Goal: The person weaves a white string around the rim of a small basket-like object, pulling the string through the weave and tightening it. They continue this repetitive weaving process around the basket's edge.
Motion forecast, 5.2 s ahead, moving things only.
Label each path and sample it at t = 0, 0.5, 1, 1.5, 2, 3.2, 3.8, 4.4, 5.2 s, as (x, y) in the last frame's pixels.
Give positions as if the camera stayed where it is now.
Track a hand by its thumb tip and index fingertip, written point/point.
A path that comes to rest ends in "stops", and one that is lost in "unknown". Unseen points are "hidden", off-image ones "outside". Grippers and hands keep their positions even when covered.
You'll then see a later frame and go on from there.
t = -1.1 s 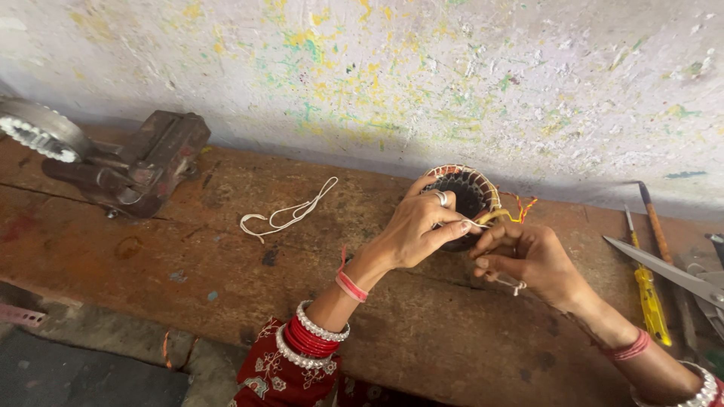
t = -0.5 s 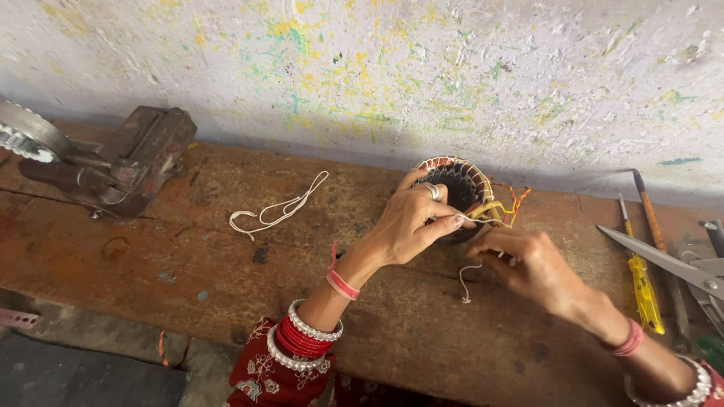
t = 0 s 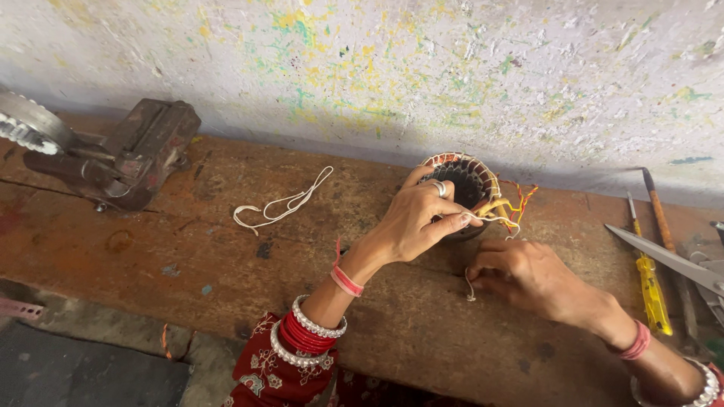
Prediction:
thin wire needle: hidden hidden hidden hidden hidden (462, 250) (448, 264) (440, 255) (459, 248)
right hand: (481, 286)/(466, 271) (463, 291)/(471, 272) (460, 296)/(474, 276) (475, 273)/(469, 263) (478, 267)/(464, 260) (475, 257)/(476, 245) (459, 282)/(453, 275) (461, 279)/(456, 269) (479, 257)/(476, 246)

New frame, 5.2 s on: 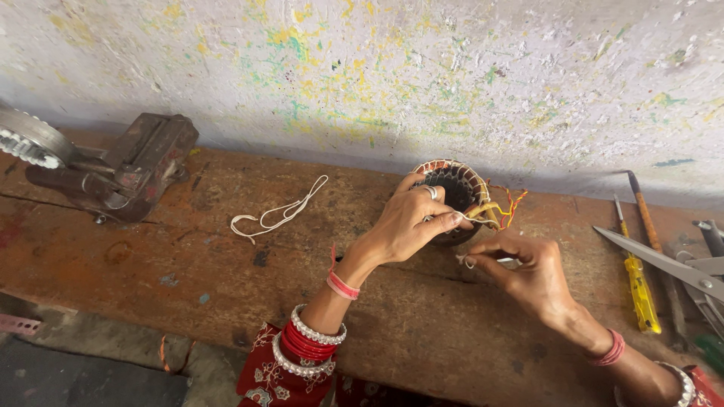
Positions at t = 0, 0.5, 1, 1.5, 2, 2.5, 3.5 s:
white lacing string: (484, 222) (485, 222) (478, 220) (479, 219) (460, 231) (469, 235) (469, 234)
thin wire needle: (455, 253) (460, 252) (468, 242) hidden hidden hidden hidden
right hand: (475, 262)/(471, 251) (481, 261)/(479, 254) (485, 250)/(478, 242) (473, 265)/(463, 248) (458, 238)/(459, 224) (443, 194)/(434, 197) (443, 202)/(437, 204)

